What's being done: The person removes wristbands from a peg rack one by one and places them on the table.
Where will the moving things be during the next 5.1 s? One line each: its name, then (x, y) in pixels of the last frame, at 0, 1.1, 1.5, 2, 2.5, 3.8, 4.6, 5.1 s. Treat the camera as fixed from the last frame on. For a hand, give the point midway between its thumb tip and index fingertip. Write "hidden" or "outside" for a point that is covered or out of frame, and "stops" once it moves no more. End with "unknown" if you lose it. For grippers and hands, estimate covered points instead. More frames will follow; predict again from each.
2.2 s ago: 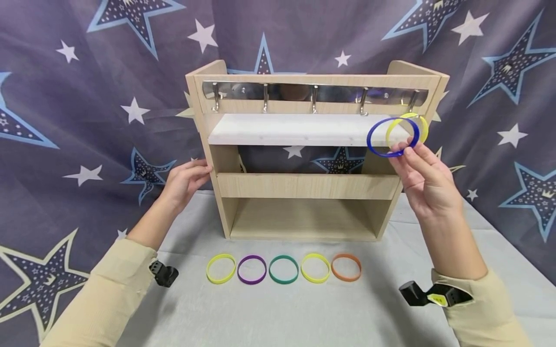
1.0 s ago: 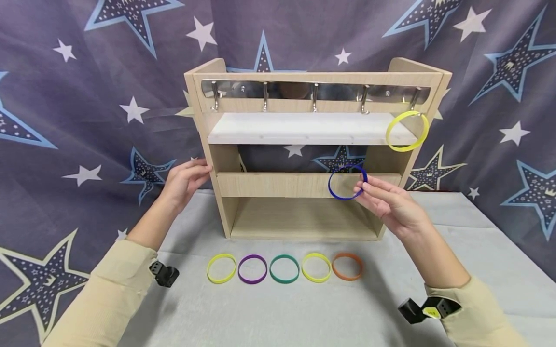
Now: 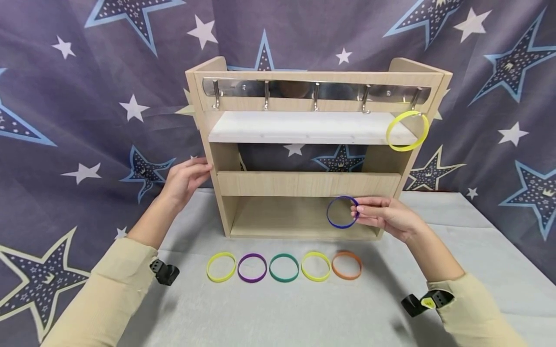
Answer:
blue wristband: (343, 212) (364, 225) (374, 230) (383, 237) (387, 247) (378, 263) stops
right hand: (350, 207) (372, 223) (380, 228) (390, 235) (394, 245) (383, 255) (394, 226) (402, 206)

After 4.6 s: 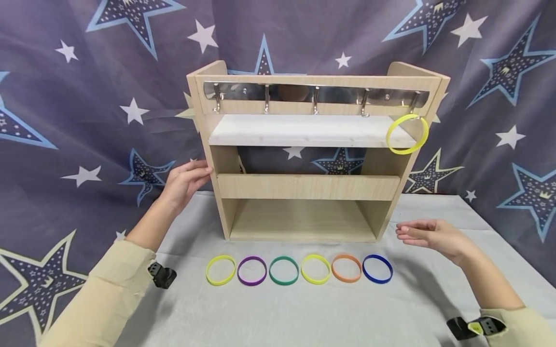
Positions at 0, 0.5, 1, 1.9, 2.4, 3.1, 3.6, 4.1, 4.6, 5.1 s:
yellow wristband: (407, 134) (407, 134) (407, 134) (407, 134) (405, 134) (409, 126) (408, 132) (399, 151) (391, 174) (382, 190)
right hand: (393, 229) (402, 209) (400, 186) (410, 152) (403, 149) (407, 137) (409, 138) (404, 153) (396, 176) (391, 192)

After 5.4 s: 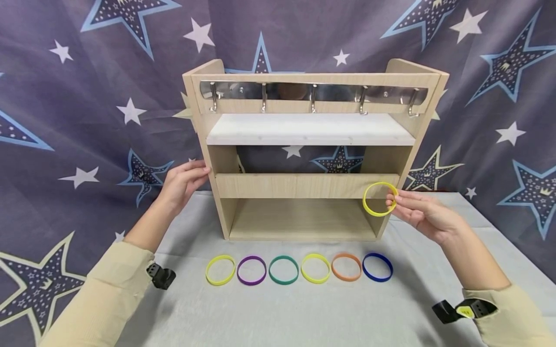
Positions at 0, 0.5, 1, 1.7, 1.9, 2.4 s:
yellow wristband: (381, 199) (379, 227) (386, 246) (405, 260) (408, 264) (407, 266)
right hand: (389, 197) (384, 220) (390, 234) (401, 251) (405, 255) (408, 257)

